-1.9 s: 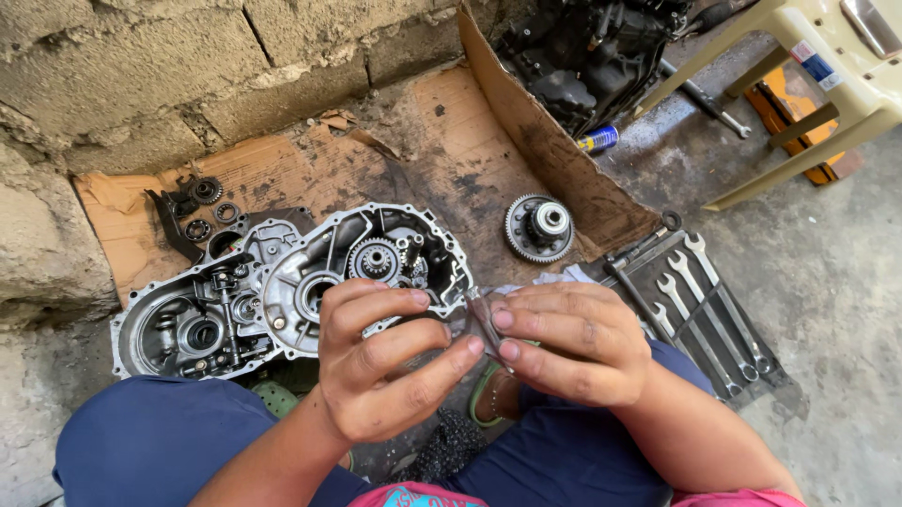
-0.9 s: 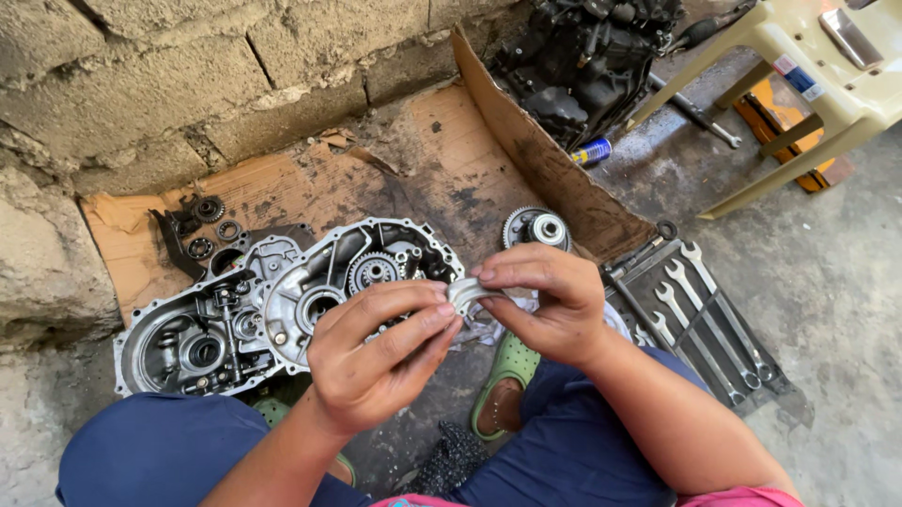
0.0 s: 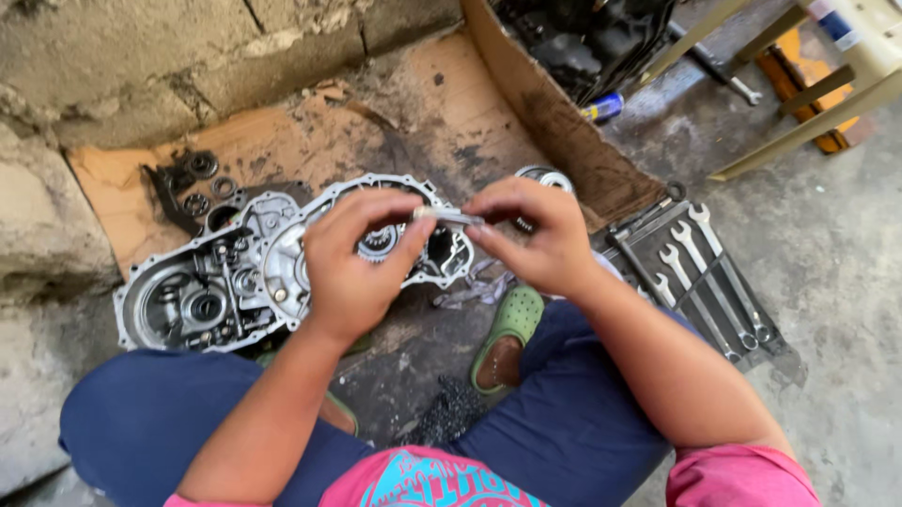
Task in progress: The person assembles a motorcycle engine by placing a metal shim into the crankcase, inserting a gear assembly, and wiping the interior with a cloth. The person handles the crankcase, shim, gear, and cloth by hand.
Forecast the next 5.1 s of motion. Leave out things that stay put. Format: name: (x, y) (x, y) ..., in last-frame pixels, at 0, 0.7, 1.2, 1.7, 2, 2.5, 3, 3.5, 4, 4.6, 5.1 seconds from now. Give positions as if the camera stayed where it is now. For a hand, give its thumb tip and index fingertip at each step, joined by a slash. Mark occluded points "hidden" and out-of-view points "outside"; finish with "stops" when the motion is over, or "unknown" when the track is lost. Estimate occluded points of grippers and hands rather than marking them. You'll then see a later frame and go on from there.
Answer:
silver crankcase half with gear shafts: (375, 246) (375, 246) (370, 264) (366, 276) (364, 276) (415, 242) (412, 233) (404, 234) (405, 232) (406, 232) (397, 226)
large ring gear assembly with bearing: (544, 183) (544, 183) (544, 183) (544, 183) (544, 183) (544, 183) (544, 183) (544, 183) (539, 195) (551, 216) (565, 269)
left hand: (425, 224)/(412, 207) (286, 222)/(279, 211) (269, 256)/(241, 257) (250, 273)/(271, 297) (247, 263)/(259, 286) (310, 195)/(312, 222) (308, 236)/(298, 227) (386, 288)/(362, 255) (397, 250)/(383, 233) (375, 224)/(363, 213) (448, 219)/(480, 225)
right hand: (474, 232)/(477, 210) (511, 247)/(514, 253) (471, 202)/(463, 214) (438, 217)/(443, 234) (445, 222)/(449, 238) (497, 209)/(493, 216) (480, 189)/(487, 204) (469, 183)/(479, 199) (531, 207)/(561, 178) (552, 230)/(573, 196) (612, 276)/(588, 236)

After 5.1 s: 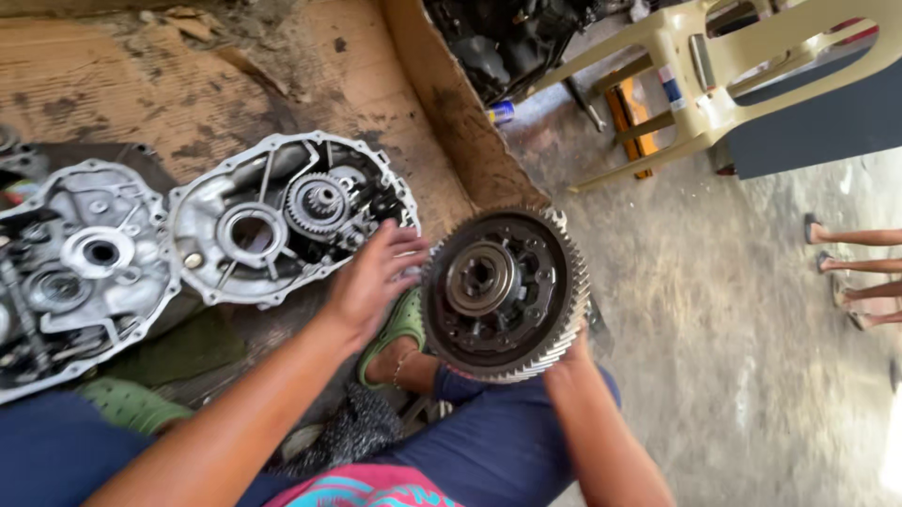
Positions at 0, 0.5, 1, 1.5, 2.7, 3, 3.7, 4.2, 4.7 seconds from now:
large ring gear assembly with bearing: (503, 293) (396, 345) (367, 282) (313, 241) (235, 238) (232, 239) (229, 238) (205, 247) (190, 251)
left hand: (377, 226)/(407, 233) (277, 277)/(326, 272) (168, 275)/(193, 288) (194, 267)/(219, 280) (181, 259)/(214, 260) (189, 255)/(206, 252) (181, 255)/(201, 258) (182, 266)/(191, 264) (194, 276)/(193, 273)
right hand: (536, 298)/(510, 255) (429, 320)/(398, 285) (402, 282)/(393, 253) (335, 250)/(329, 198) (281, 257)/(226, 216) (267, 260)/(220, 216) (262, 261)/(213, 220) (225, 269)/(189, 209) (206, 256)/(166, 190)

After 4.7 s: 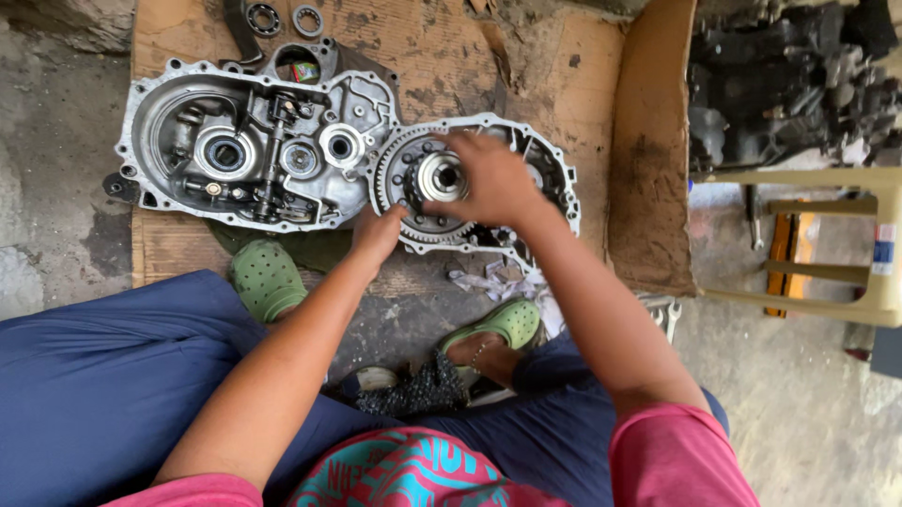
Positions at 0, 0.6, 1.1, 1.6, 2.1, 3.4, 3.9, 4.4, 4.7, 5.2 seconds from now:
silver crankcase half with gear shafts: (474, 187) (492, 186) stops
large ring gear assembly with bearing: (433, 186) (453, 188) (453, 186) (458, 186) stops
left hand: (405, 203)/(396, 198) (451, 211)/(471, 146) (472, 179)/(464, 148) (483, 162)/(465, 133) (489, 156)/(472, 129) (484, 170)/(478, 143) (482, 166)/(470, 129) (493, 165)/(481, 129) (490, 167)/(479, 132) (488, 166)/(473, 136)
right hand: (438, 196)/(444, 130) (551, 155)/(536, 180) (530, 155)/(522, 180) (548, 149)/(536, 173) (548, 139)/(536, 173) (551, 156)/(548, 184) (557, 158)/(551, 170) (562, 149)/(556, 167) (553, 146)/(548, 178) (558, 150)/(550, 178)

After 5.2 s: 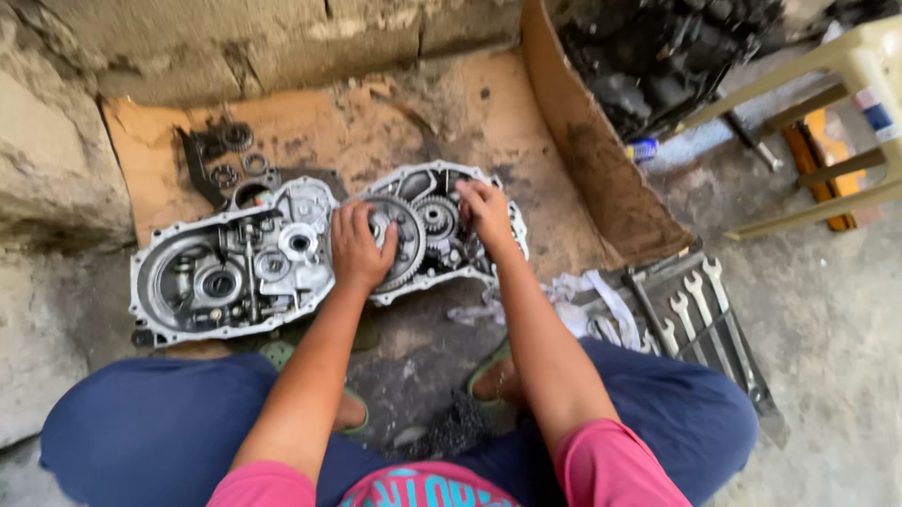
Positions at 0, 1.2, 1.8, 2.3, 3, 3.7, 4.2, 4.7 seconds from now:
left hand: (396, 219)/(372, 201) (398, 256)/(386, 210) (396, 246)/(386, 218) (395, 225)/(370, 210) (378, 268)/(389, 222) (395, 248)/(373, 216) (395, 245)/(368, 211) (387, 265)/(394, 229)
right hand: (453, 181)/(463, 205) (511, 187)/(521, 193) (501, 207)/(512, 205) (501, 207)/(513, 206) (501, 210)/(513, 209) stops

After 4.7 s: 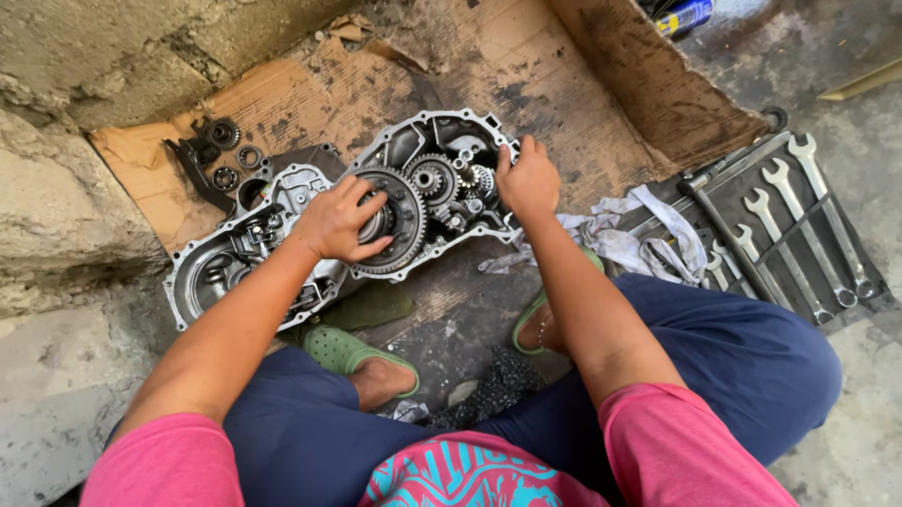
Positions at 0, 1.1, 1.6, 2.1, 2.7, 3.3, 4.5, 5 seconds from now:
left hand: (386, 238)/(382, 198) (386, 203)/(358, 187) (380, 245)/(381, 197) (384, 238)/(381, 201) (367, 254)/(374, 192) (373, 251)/(364, 189) (377, 244)/(328, 181) (387, 217)/(338, 194)

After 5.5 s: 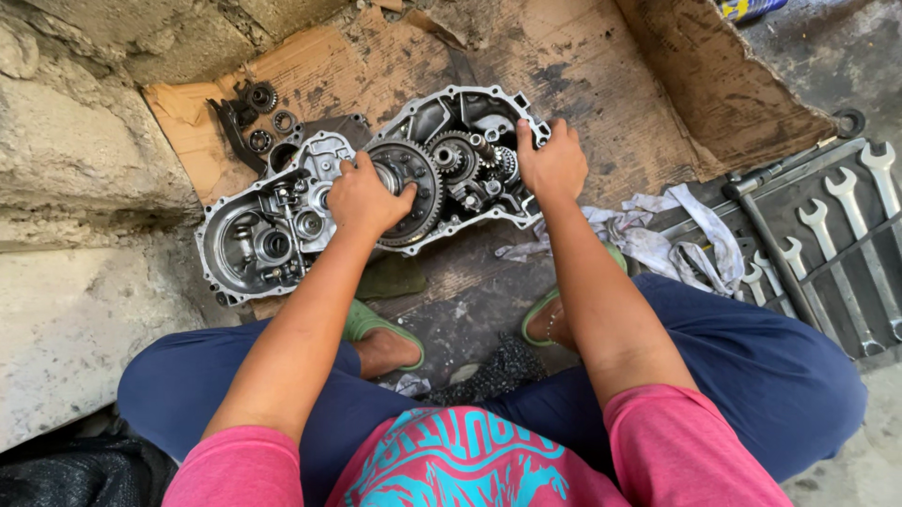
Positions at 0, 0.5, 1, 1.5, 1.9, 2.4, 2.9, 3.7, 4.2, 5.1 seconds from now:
silver crankcase half with gear shafts: (445, 168) (446, 167) (451, 168) (450, 168) (450, 169) (455, 170) (452, 169) (450, 170) (451, 172) (458, 187)
left hand: (411, 189)/(360, 165) (411, 179)/(352, 168) (415, 183)/(360, 168) (418, 195)/(368, 164) (417, 200)/(375, 165) (413, 211)/(388, 160) (417, 206)/(387, 165) (431, 196)/(426, 141) (447, 188)/(450, 159) (448, 214)/(453, 162)
right hand: (522, 123)/(551, 126) (523, 124)/(552, 125) (525, 122)/(556, 123) (525, 123)/(554, 124) (525, 124)/(554, 125) (529, 127)/(558, 127) (529, 126)/(559, 125) (523, 122)/(557, 121) (526, 128)/(558, 126) (533, 148)/(563, 141)

